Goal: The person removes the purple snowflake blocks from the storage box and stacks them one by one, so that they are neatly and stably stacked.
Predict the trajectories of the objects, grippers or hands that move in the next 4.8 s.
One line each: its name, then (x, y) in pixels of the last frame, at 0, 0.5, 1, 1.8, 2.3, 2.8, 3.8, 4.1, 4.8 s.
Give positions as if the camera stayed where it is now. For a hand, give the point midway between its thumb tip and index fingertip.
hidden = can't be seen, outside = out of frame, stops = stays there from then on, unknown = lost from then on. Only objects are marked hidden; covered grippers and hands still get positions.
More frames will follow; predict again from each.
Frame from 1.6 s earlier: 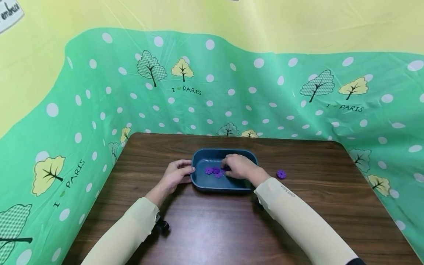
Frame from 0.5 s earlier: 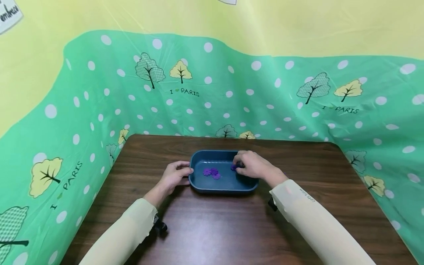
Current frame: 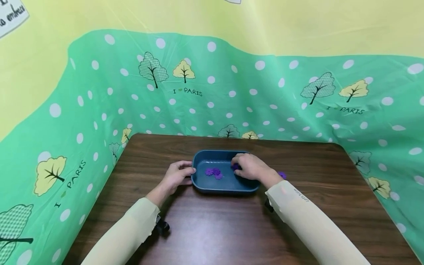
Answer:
purple snowflake block: (236, 167) (236, 168) (236, 168) (249, 163) (262, 165) (277, 169) (281, 175) stops
right hand: (239, 169) (240, 171) (240, 171) (251, 166) (268, 167) (282, 171) (288, 177) (288, 177) (287, 173)

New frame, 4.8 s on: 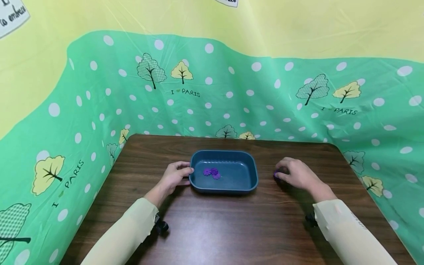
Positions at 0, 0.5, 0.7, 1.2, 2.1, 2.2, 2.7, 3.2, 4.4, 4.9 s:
purple snowflake block: (214, 172) (214, 172) (214, 172) (214, 172) (214, 172) (214, 172) (214, 171) (214, 170) (226, 164) (244, 161)
right hand: (283, 172) (270, 164) (263, 161) (245, 161) (222, 172) (221, 173) (217, 173) (217, 173) (230, 166) (248, 163)

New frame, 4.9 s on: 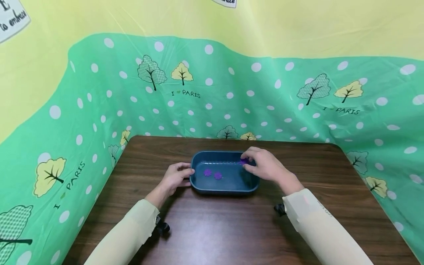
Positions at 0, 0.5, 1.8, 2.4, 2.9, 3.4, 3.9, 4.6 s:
purple snowflake block: (244, 162) (265, 166) (279, 175) stops
right hand: (249, 164) (271, 168) (287, 177) (284, 172) (272, 167) (254, 165) (241, 167) (225, 175)

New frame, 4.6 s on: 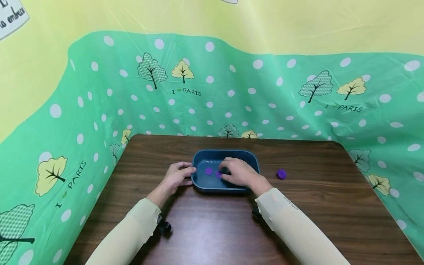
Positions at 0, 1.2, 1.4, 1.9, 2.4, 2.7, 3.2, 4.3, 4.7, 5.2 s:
purple snowflake block: (219, 174) (221, 176) (223, 174) (229, 170) (240, 167) (249, 167) (261, 164) (281, 172) stops
right hand: (226, 174) (225, 177) (227, 175) (233, 172) (245, 169) (253, 169) (267, 166) (289, 173) stops

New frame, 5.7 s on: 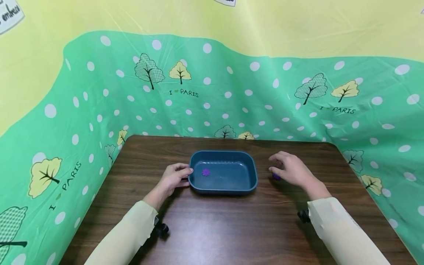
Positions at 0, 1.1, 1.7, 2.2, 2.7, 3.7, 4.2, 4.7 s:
purple snowflake block: (205, 172) (205, 172) (205, 172) (206, 172) (206, 173) (223, 166) (245, 164) (262, 165)
right hand: (277, 165) (230, 161) (212, 168) (210, 174) (210, 174) (227, 168) (250, 165) (267, 165)

